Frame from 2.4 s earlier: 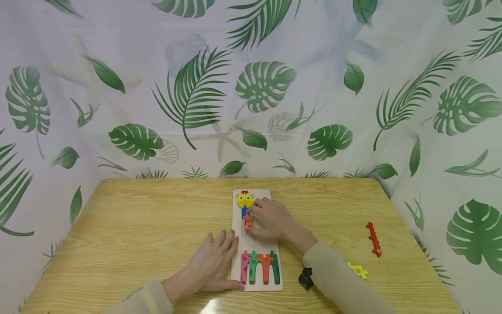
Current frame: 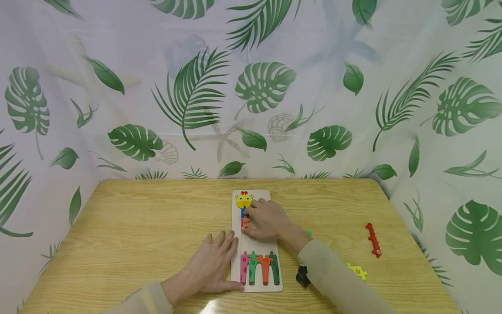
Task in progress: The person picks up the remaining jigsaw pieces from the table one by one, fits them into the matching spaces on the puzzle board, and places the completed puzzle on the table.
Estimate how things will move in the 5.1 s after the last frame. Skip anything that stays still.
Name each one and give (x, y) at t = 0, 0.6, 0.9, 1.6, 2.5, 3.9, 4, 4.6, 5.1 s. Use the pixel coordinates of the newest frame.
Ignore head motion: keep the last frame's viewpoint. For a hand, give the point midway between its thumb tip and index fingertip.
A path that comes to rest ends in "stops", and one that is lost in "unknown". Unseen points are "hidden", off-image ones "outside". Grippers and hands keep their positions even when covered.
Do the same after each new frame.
right hand: (252, 217) (253, 217) (254, 217) (264, 215) (278, 219) (294, 227) (295, 228) (300, 231) (304, 231)

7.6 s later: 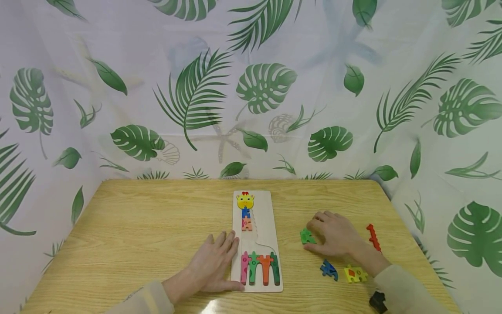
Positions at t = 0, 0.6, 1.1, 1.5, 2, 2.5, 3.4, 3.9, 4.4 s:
light green jigsaw piece: (307, 236) (308, 236) (308, 237) (307, 236) (307, 236) (302, 235) (292, 233) (283, 233) (274, 231)
right hand: (309, 232) (308, 231) (307, 230) (307, 230) (306, 230) (302, 229) (292, 227) (285, 227) (277, 226)

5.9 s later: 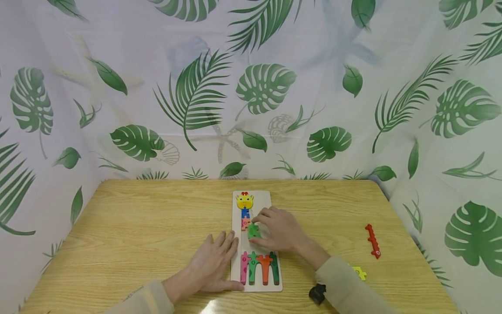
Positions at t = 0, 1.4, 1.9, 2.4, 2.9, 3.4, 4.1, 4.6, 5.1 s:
right hand: (259, 226) (254, 228) (254, 229) (253, 229) (254, 229) (254, 229) (254, 226) (263, 227) (273, 224)

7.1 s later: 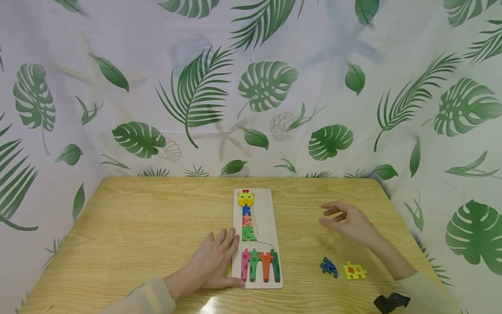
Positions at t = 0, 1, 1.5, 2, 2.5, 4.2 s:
right hand: (322, 209) (349, 208) (362, 210) (370, 213) (373, 216) (367, 220)

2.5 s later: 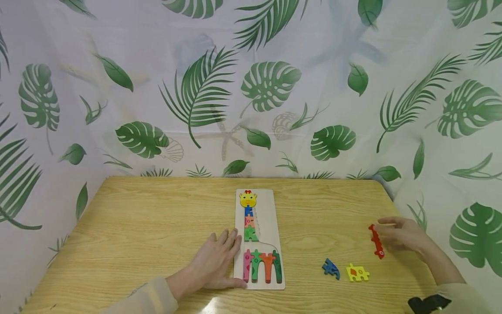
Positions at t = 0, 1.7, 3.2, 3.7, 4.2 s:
long red jigsaw piece: (376, 241) (375, 238) (359, 230) (345, 228) (333, 223)
right hand: (375, 217) (369, 221) (356, 214) (343, 213) (331, 209)

